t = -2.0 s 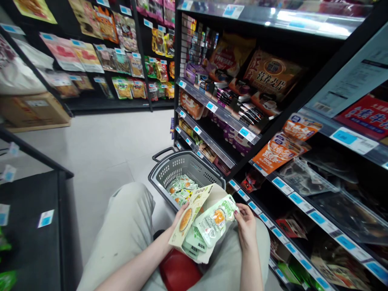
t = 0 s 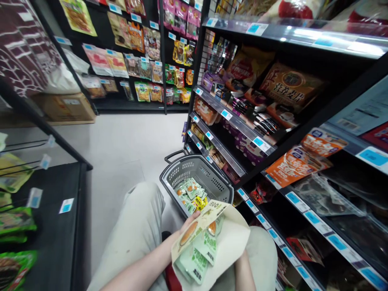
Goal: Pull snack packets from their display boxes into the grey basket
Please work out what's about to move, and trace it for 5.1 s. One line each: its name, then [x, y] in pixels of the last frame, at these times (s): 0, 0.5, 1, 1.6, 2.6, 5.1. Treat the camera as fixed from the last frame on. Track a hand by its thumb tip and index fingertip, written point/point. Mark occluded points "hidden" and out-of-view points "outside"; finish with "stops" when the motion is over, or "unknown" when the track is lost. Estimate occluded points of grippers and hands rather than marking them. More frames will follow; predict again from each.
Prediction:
pale yellow snack display box: [209, 244] [206, 221] [205, 223] [205, 225] [205, 223] [204, 227]
light green snack packet: [209, 238] [211, 236] [228, 220] [227, 222] [230, 237] [234, 223]
left hand: [199, 213]/[214, 220] [199, 204]/[211, 208] [199, 207]/[210, 212] [196, 206]/[209, 211] [197, 206]/[211, 213] [198, 206]/[212, 212]

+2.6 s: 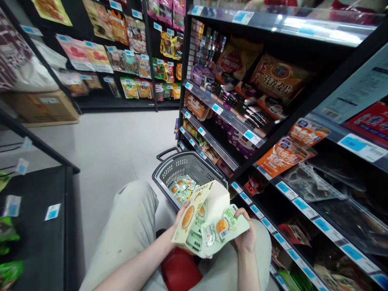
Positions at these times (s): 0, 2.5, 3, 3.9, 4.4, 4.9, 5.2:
pale yellow snack display box: [199, 217] [198, 222] [202, 240] [202, 220] [201, 218] [202, 219] [199, 217]
light green snack packet: [223, 229] [226, 215] hidden hidden hidden hidden hidden
light green snack packet: [199, 220] [200, 220] [202, 229] [202, 227] [207, 220] [213, 212] [217, 215]
left hand: [190, 202]/[205, 207] [191, 202]/[206, 207] [195, 210]/[208, 218] [194, 203]/[208, 207] [195, 201]/[207, 204] [195, 203]/[209, 208] [193, 202]/[206, 205]
right hand: [244, 217]/[238, 219] [245, 222]/[246, 207] unknown

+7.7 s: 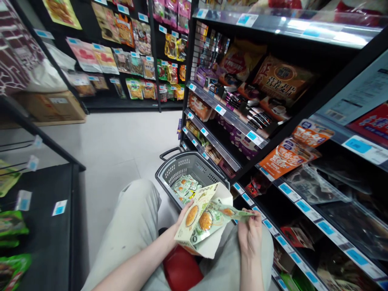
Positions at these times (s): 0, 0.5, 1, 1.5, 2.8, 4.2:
pale yellow snack display box: [202, 219] [200, 218] [201, 216] [202, 222] [202, 221] [202, 240]
light green snack packet: [232, 213] [220, 213] [222, 207] [218, 220] [219, 218] [240, 213]
light green snack packet: [205, 224] [202, 229] [200, 227] hidden hidden [195, 236]
left hand: [194, 201]/[207, 204] [194, 200]/[207, 203] [193, 200]/[205, 204] [197, 204]/[209, 210] [196, 202]/[209, 208] [196, 208]/[210, 217]
right hand: [249, 216]/[252, 215] [236, 217]/[237, 225] [234, 211]/[239, 203] [234, 211]/[236, 206] [234, 209]/[235, 205] [243, 213]/[247, 210]

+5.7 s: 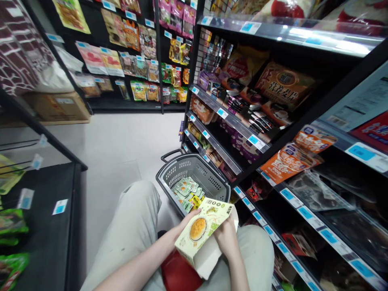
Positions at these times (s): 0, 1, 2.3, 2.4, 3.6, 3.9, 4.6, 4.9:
pale yellow snack display box: [205, 235] [199, 225] [200, 226] [200, 226] [201, 221] stops
light green snack packet: hidden [223, 220] [223, 225] [223, 225] [226, 221] [226, 214] [226, 215] [229, 228]
left hand: [202, 210]/[214, 216] [193, 204]/[206, 210] [194, 205]/[206, 212] [194, 205]/[206, 212] [192, 203]/[206, 207] stops
right hand: [212, 222]/[209, 218] [242, 217]/[241, 212] [241, 216]/[240, 210] [240, 216]/[239, 210] [243, 226]/[243, 225] [238, 225]/[241, 232] [239, 217]/[242, 211] [242, 216]/[246, 208]

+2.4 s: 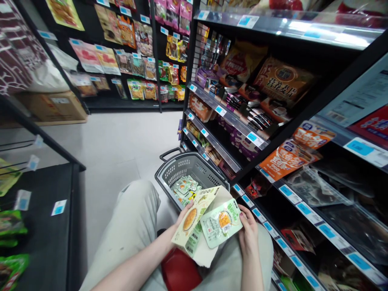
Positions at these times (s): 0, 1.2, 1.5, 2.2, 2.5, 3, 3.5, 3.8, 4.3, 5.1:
light green snack packet: [222, 222] [225, 218] [225, 212] [225, 212] [228, 224] [225, 228] stops
right hand: [239, 213]/[238, 207] [242, 223]/[242, 222] [237, 222]/[240, 229] [238, 214]/[241, 208] [241, 213]/[245, 205] [236, 214]/[239, 206] stops

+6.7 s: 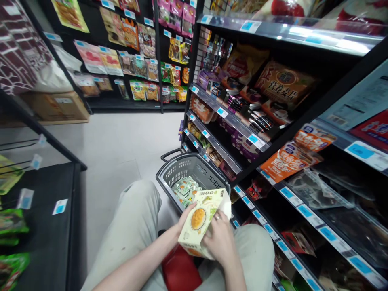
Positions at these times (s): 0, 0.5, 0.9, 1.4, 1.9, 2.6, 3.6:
pale yellow snack display box: [204, 221] [203, 223] [199, 214] [199, 216] [199, 217] [200, 222] [200, 221]
light green snack packet: [209, 213] [219, 214] [226, 214] [224, 213] [225, 210] [223, 220] [223, 220]
left hand: [198, 203]/[210, 207] [198, 203]/[209, 209] [191, 200]/[202, 205] [191, 201]/[202, 206] [191, 202]/[202, 207] [194, 203]/[207, 211] [194, 203]/[208, 210]
right hand: [203, 228]/[201, 216] [205, 226]/[198, 218] [237, 211]/[237, 210] [236, 212]/[235, 209] [235, 214]/[237, 209] [237, 211]/[236, 209] [237, 211]/[235, 209]

